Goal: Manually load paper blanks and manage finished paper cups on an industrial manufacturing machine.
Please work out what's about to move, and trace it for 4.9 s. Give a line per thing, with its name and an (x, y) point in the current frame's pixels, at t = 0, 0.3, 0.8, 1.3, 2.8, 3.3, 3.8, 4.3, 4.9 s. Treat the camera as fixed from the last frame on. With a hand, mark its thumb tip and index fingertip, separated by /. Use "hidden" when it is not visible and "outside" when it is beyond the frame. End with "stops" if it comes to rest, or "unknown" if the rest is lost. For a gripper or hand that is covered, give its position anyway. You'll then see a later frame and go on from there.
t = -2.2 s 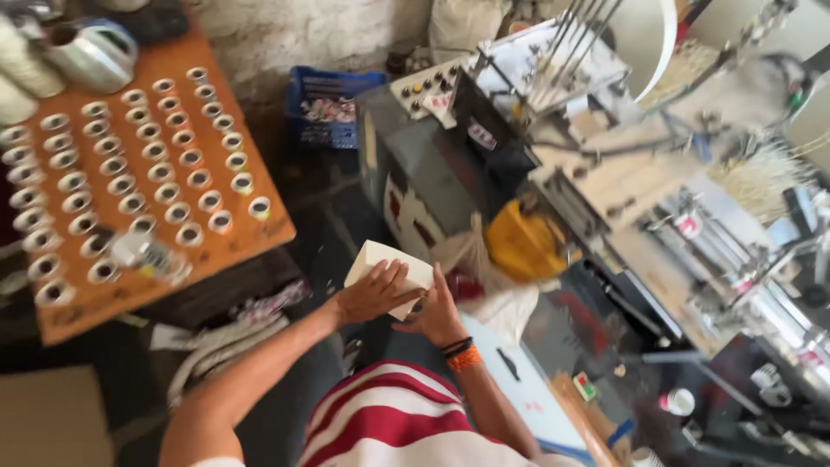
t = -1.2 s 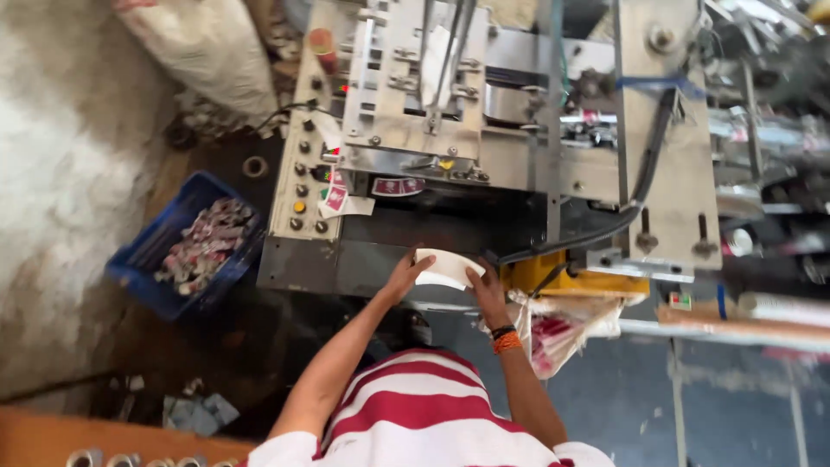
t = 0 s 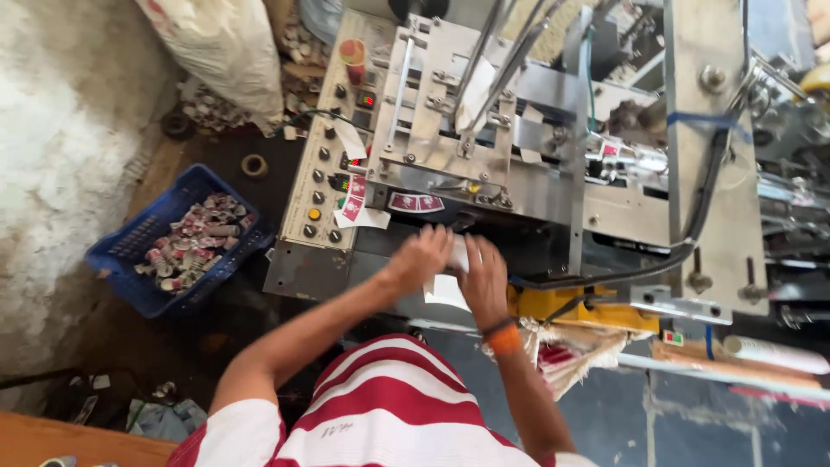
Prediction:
stack of white curved paper blanks: (450, 292) (450, 292) (450, 292) (450, 292) (450, 292) (450, 292) (493, 297) (468, 294) (468, 294)
stack of white curved paper blanks: (455, 252) (434, 158) (406, 206) (398, 279) (383, 274) (393, 275) (384, 273) stops
left hand: (440, 253)/(446, 230) (411, 161)/(418, 139) (400, 218)/(403, 203) (384, 277)/(390, 252) (409, 171)/(409, 164) (381, 271)/(380, 265) (467, 304)/(478, 286) (438, 249)/(442, 231) (414, 177)/(414, 175)
right hand: (458, 267)/(468, 235) (441, 171)/(447, 143) (425, 221)/(426, 197) (399, 278)/(412, 261) (448, 186)/(446, 176) (394, 270)/(400, 260) (486, 316)/(491, 285) (466, 264)/(471, 229) (453, 187)/(455, 183)

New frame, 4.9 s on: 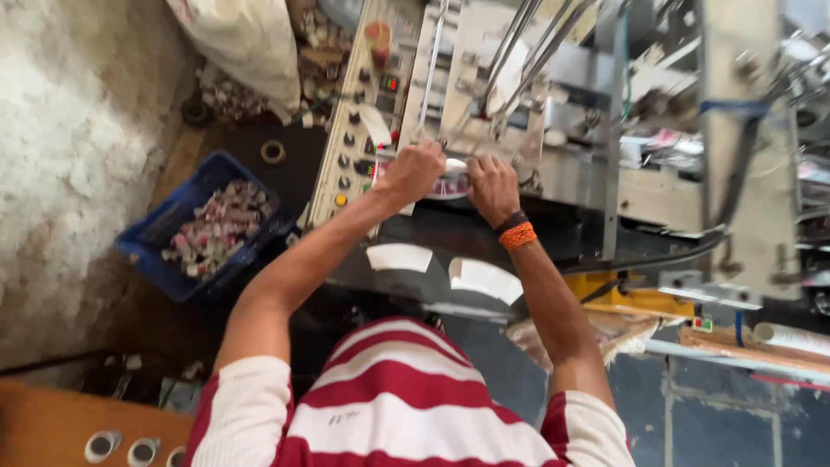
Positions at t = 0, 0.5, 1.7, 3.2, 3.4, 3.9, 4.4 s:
stack of white curved paper blanks: (485, 280) (485, 280) (485, 280) (503, 288) (501, 289) (510, 293) (510, 293)
stack of white curved paper blanks: (399, 257) (404, 261) (423, 273) stops
left hand: (430, 165)/(430, 163) (394, 258)/(390, 248) (434, 143)/(442, 122) (474, 289)/(487, 275) (476, 286)/(483, 271) (441, 144)/(448, 126) (437, 209)/(440, 194)
right hand: (471, 175)/(472, 171) (410, 260)/(414, 250) (471, 157)/(477, 127) (496, 302)/(508, 274) (495, 298)/(506, 275) (478, 163)/(485, 133) (474, 212)/(472, 189)

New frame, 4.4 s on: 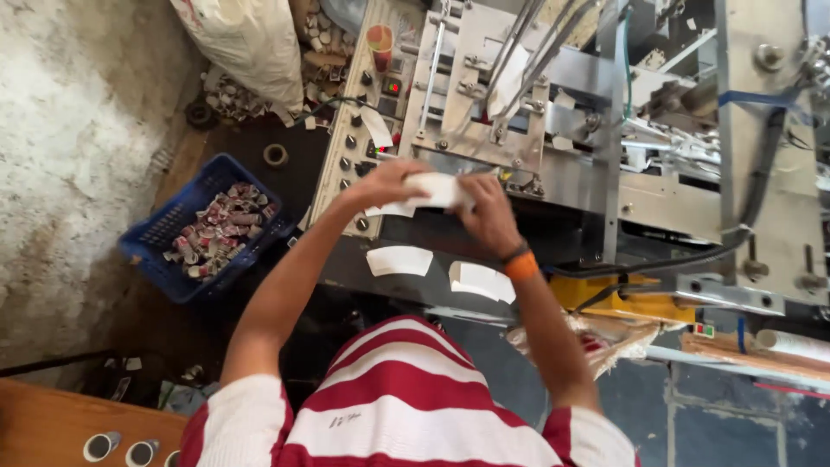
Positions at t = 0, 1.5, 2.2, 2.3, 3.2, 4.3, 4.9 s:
stack of white curved paper blanks: (482, 282) (482, 282) (482, 282) (482, 282) (501, 285) (472, 298) (481, 273)
left hand: (425, 197)/(428, 183) (437, 155)/(445, 132) (415, 217)/(416, 200) (408, 241)/(408, 226) (471, 286)/(479, 269) (412, 223)/(412, 213) (454, 264)/(457, 253)
right hand: (462, 201)/(459, 177) (481, 168)/(485, 139) (440, 226)/(446, 197) (433, 237)/(437, 224) (491, 298)/(501, 273) (440, 237)/(443, 207) (479, 273)/(495, 248)

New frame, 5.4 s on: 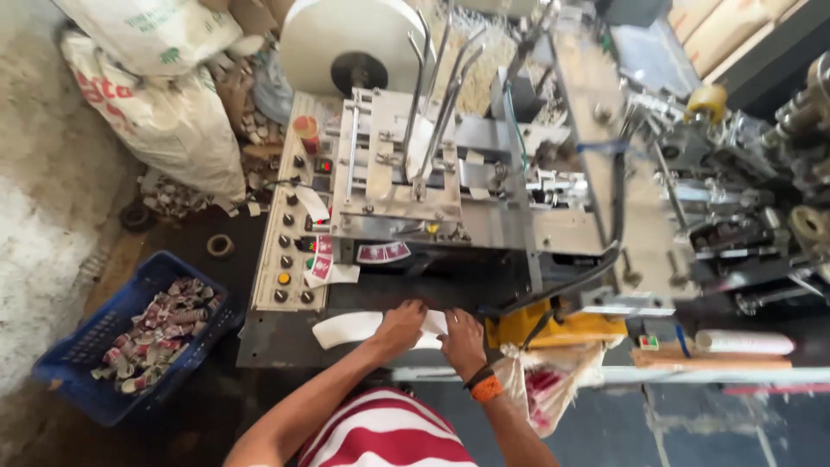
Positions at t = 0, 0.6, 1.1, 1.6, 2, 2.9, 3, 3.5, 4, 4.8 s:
stack of white curved paper blanks: (348, 328) (348, 328) (348, 328) (366, 315) (357, 320) (357, 320) (357, 320) (362, 308) (356, 318) (356, 318)
left hand: (420, 329)/(423, 312) (360, 209)/(365, 192) (350, 291)/(349, 276) (357, 339)/(355, 296) (427, 333)/(433, 317) (376, 211)/(378, 202) (378, 210)/(379, 204) (359, 311)/(357, 299) (423, 338)/(428, 311) (372, 210)/(378, 193)
right hand: (440, 336)/(445, 309) (400, 211)/(399, 195) (376, 286)/(375, 269) (412, 317)/(421, 297) (447, 340)/(452, 313) (408, 217)/(409, 201) (416, 215)/(414, 207) (370, 302)/(372, 289) (440, 337)/(443, 312) (410, 221)/(408, 192)

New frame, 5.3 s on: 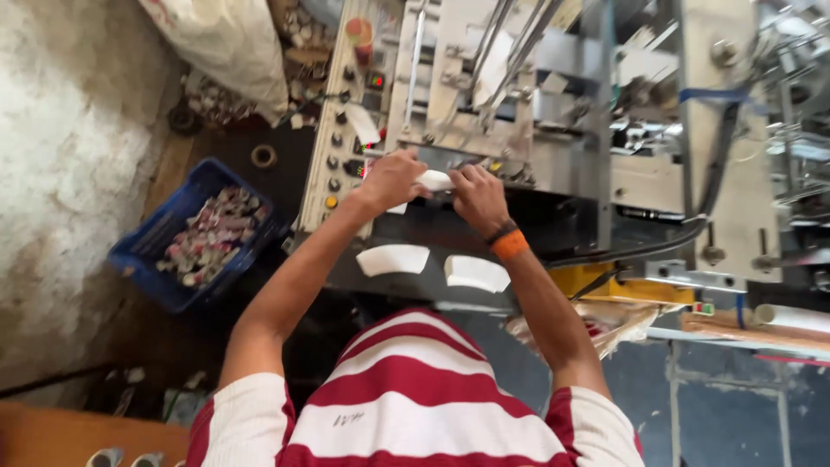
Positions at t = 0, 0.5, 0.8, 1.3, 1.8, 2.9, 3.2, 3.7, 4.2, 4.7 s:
stack of white curved paper blanks: (477, 274) (477, 274) (474, 281) (492, 284) (488, 278) stops
stack of white curved paper blanks: (393, 259) (406, 271) (393, 268) (393, 268) (393, 268) (406, 271) (408, 277) (409, 277) (401, 286) (400, 263)
left hand: (417, 184)/(416, 172) (393, 270)/(387, 257) (450, 278)/(453, 255) (471, 284)/(477, 269) (427, 147)/(434, 125) (408, 276)/(408, 249) (414, 288)/(405, 275) (414, 287)/(402, 263) (404, 303)/(393, 276) (383, 279)/(399, 230)
right hand: (457, 189)/(451, 177) (416, 265)/(427, 254) (472, 288)/(485, 256) (488, 296)/(498, 270) (466, 163)/(469, 135) (408, 296)/(409, 247) (414, 281)/(418, 249) (420, 286)/(419, 253) (413, 290)/(381, 266) (411, 290)/(414, 236)

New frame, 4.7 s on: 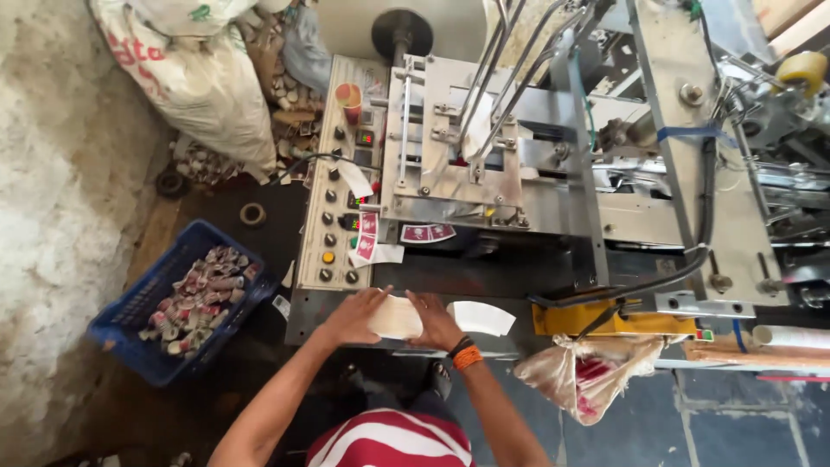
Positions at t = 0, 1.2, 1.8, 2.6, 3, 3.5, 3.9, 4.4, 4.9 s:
stack of white curved paper blanks: (481, 318) (481, 318) (481, 318) (481, 318) (481, 318) (481, 318) (481, 318) (465, 322) (449, 323)
stack of white curved paper blanks: (394, 318) (403, 322) (406, 317) (479, 220) (549, 18) (469, 104) (474, 106) hidden hidden
left hand: (378, 336)/(391, 284) (399, 349)/(377, 292) (398, 337)/(379, 286) (467, 242)/(440, 194) (552, 22)/(524, 65) (466, 107)/(454, 122) (470, 107)/(445, 135) (450, 333)/(450, 315) (438, 326)/(441, 309)
right hand: (407, 344)/(406, 289) (395, 345)/(438, 301) (396, 340)/(444, 299) (481, 242)/(527, 198) outside (476, 76)/(479, 79) (526, 100)/(522, 92) (476, 333)/(472, 313) (456, 332)/(460, 308)

